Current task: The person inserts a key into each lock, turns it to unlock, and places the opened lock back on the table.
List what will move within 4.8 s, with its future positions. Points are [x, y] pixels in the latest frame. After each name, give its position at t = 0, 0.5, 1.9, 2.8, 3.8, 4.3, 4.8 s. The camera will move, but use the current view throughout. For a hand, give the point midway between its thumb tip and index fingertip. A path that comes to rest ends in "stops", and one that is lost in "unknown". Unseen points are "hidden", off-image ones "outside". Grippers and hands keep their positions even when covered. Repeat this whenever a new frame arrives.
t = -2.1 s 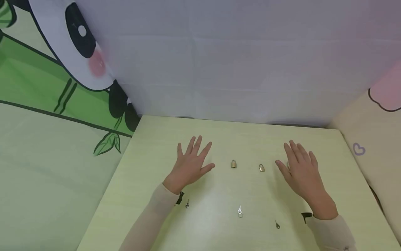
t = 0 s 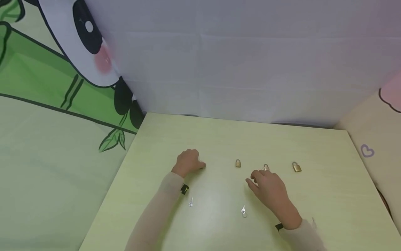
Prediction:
small silver key with ring: [191, 202] [191, 202] [188, 201] [201, 179] [201, 172] [202, 171] [200, 168]
right hand: [244, 180] [207, 194] [185, 201] [196, 180] [197, 173] [198, 169] [195, 170]

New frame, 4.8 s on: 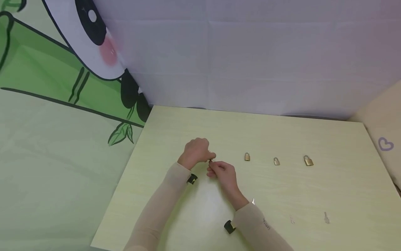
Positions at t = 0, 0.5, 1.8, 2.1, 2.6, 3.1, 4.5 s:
brass padlock: [211, 153] [210, 153] [212, 151] [213, 152] [215, 158] stops
left hand: [202, 156] [201, 154] [203, 153] [203, 153] [204, 160] stops
right hand: [204, 164] [203, 162] [203, 160] [206, 162] [223, 159] [219, 159] [220, 163]

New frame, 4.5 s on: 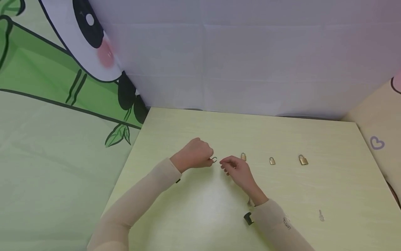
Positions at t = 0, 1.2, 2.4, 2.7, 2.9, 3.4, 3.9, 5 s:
brass padlock: [214, 160] [204, 165] hidden hidden hidden hidden [201, 167] hidden
left hand: [202, 160] [195, 166] [202, 162] [215, 159] [224, 158] [236, 157] [239, 157] [238, 152]
right hand: [216, 163] [228, 165] [254, 169] [260, 173] [264, 175] [268, 179] [264, 181] [248, 203]

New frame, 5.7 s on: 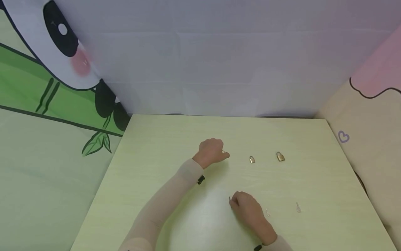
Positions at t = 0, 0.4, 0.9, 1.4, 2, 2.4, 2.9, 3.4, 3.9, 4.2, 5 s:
brass padlock: [224, 151] [224, 153] [225, 154] [225, 155] [224, 157] [224, 157] [223, 155] [223, 156] [223, 157] stops
silver key with ring: [230, 200] [226, 197] [225, 185] [225, 171] [224, 167] stops
left hand: [217, 154] [217, 155] [218, 156] [217, 156] [215, 158] [216, 158] [215, 157] [214, 158] [214, 159] [213, 160] [216, 163]
right hand: [226, 202] [222, 197] [221, 187] [222, 174] [220, 170] [219, 167] [219, 164] [217, 166] [216, 166] [217, 167] [231, 168]

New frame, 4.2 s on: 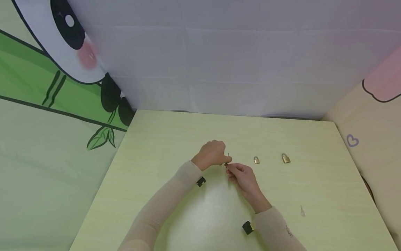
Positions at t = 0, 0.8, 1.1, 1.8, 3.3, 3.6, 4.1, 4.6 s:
brass padlock: [228, 157] [229, 159] [229, 166] [227, 167] hidden hidden hidden hidden
silver key with ring: [226, 165] [227, 167] [226, 173] [227, 176] hidden hidden hidden hidden
left hand: [218, 159] [220, 162] [221, 166] [218, 168] [248, 164] [251, 163] [253, 164] [255, 163]
right hand: [221, 167] [236, 168] [237, 168] [241, 171] [267, 189] [269, 192] [272, 200] [272, 207]

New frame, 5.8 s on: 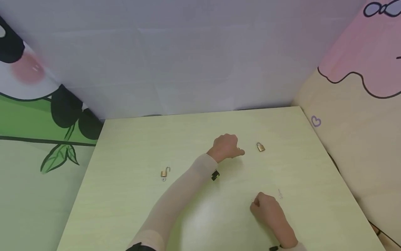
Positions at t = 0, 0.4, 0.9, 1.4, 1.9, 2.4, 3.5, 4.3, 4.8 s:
small silver key: [252, 202] [251, 202] [246, 191] [242, 178] [238, 165] [238, 163] [235, 161] [232, 162] hidden
right hand: [249, 205] [248, 204] [241, 192] [237, 178] [234, 166] [233, 163] [229, 163] stops

